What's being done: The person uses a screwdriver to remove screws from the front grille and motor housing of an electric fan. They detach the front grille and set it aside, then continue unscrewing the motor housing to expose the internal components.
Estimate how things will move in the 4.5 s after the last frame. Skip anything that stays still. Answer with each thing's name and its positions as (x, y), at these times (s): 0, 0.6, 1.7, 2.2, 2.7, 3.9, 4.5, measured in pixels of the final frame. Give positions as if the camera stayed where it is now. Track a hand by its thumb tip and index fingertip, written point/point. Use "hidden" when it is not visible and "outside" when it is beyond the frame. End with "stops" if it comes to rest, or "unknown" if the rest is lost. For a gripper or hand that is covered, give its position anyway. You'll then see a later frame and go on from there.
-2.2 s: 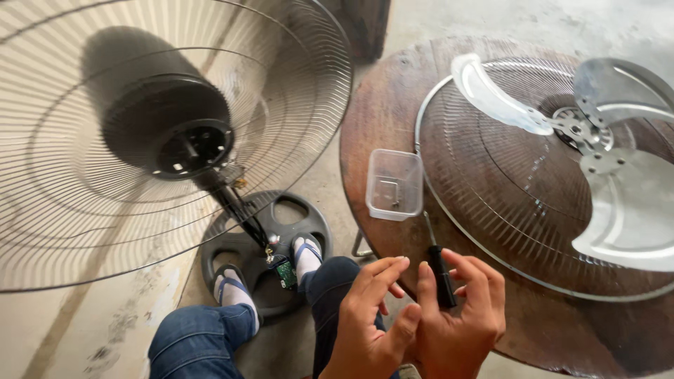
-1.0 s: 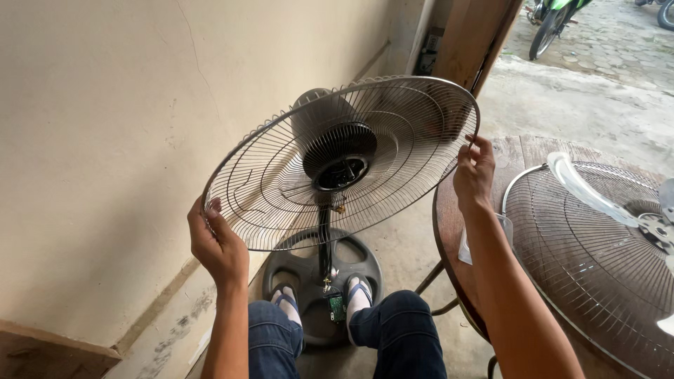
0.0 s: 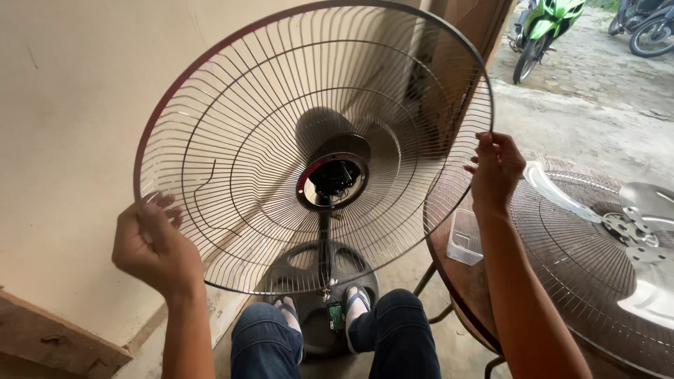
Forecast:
round wire rear fan grille: (324, 168) (331, 304) (387, 279) (563, 250) (657, 258) (653, 238) (665, 237)
left hand: (143, 204)/(163, 201) outside/(142, 350) (220, 335)/(221, 312) (386, 261)/(355, 231) (521, 215)/(481, 179) (532, 182)/(492, 154) (563, 221)/(528, 179)
right hand: (484, 136)/(478, 139) (502, 205)/(479, 196) (574, 223)/(550, 197) outside outside outside outside

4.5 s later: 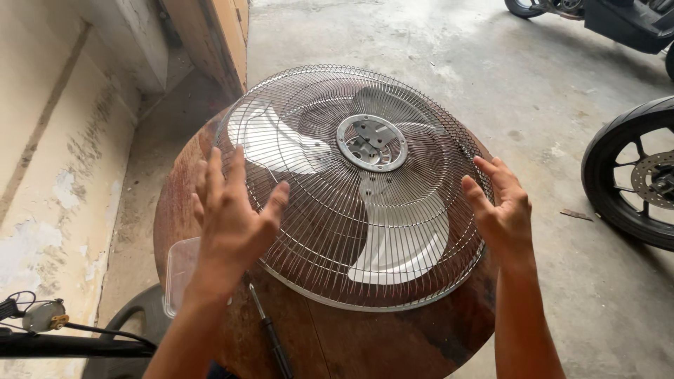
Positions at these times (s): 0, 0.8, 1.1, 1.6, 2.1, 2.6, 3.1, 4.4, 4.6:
black-handled screwdriver: (270, 333) (270, 333) (270, 333) (270, 333) (270, 333) (270, 333) (288, 317) (45, 336) (49, 337)
left hand: (283, 187)/(236, 150) (312, 311)/(270, 266) outside/(182, 347) outside outside outside/(233, 370) outside/(184, 364) (45, 298)/(30, 287) (39, 301)/(24, 288)
right hand: (466, 179)/(478, 157) (339, 271)/(356, 227) (240, 342)/(243, 292) outside/(102, 368) (188, 370)/(195, 340) (310, 316)/(331, 294) (323, 320)/(338, 313) (106, 336)/(122, 334) (108, 337)/(123, 336)

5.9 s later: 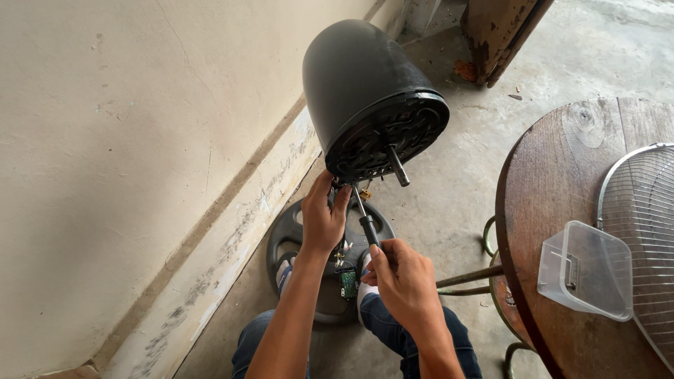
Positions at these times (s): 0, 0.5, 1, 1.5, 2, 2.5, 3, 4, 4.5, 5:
right hand: (375, 247)/(373, 255) (373, 248)/(370, 254) (372, 247)/(370, 253) (377, 234)/(362, 250) (372, 231)/(361, 244) (362, 233)/(360, 241) (368, 228)/(354, 240) (361, 223)/(352, 235) (372, 221)/(351, 234) (362, 221)/(356, 236)

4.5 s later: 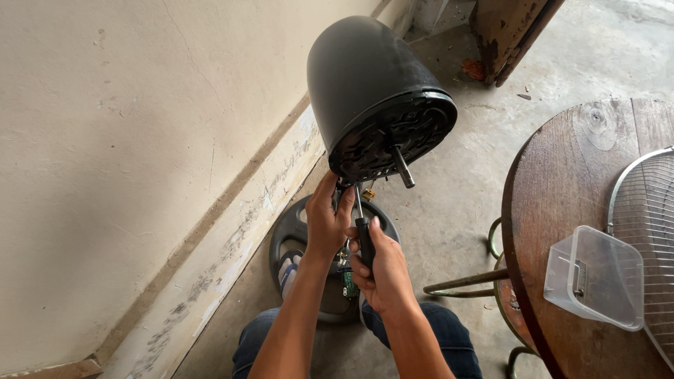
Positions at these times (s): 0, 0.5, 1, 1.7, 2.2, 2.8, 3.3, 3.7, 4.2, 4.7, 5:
left hand: (351, 187)/(345, 165) (351, 186)/(345, 166) (349, 186)/(344, 164) (349, 185)/(345, 165) (348, 185)/(345, 166) (348, 183)/(344, 191) (358, 179)/(355, 196) (353, 183)/(349, 192) (346, 186)/(356, 188) (347, 190)/(357, 191) (353, 193)/(361, 193)
right hand: (376, 222)/(354, 235) (365, 222)/(359, 236) (376, 221)/(351, 236) (377, 222)/(353, 234) (367, 227)/(361, 229) (364, 227)/(367, 226) (373, 229)/(375, 228) (375, 229)/(374, 226) (370, 224)/(359, 218) (367, 225)/(358, 220) (371, 226)/(362, 223)

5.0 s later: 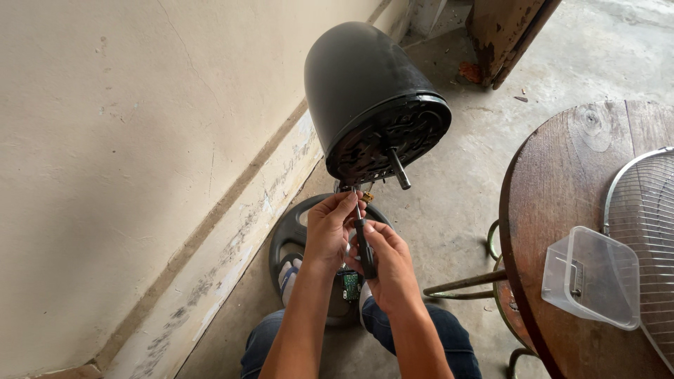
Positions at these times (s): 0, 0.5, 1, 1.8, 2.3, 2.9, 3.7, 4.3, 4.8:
right hand: (370, 227)/(361, 225) (371, 241)/(352, 244) (376, 242)/(354, 250) (371, 251)/(357, 252) (371, 251)/(353, 257) (366, 252)/(352, 250) (370, 251)/(355, 248) (368, 257)/(355, 245) (363, 259)/(358, 249)

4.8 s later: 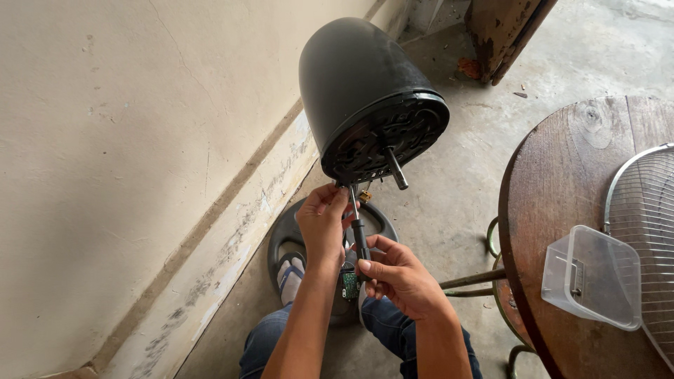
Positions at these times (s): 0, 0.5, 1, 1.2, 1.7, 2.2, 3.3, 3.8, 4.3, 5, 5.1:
right hand: (362, 260)/(357, 250) (367, 258)/(352, 252) (368, 258)/(354, 254) (368, 259)/(355, 255) (367, 258)/(357, 258) (375, 256)/(364, 254) (376, 255)/(359, 253) (375, 255)/(361, 254) (375, 255)/(360, 253) (377, 262)/(358, 255) (371, 261)/(359, 255)

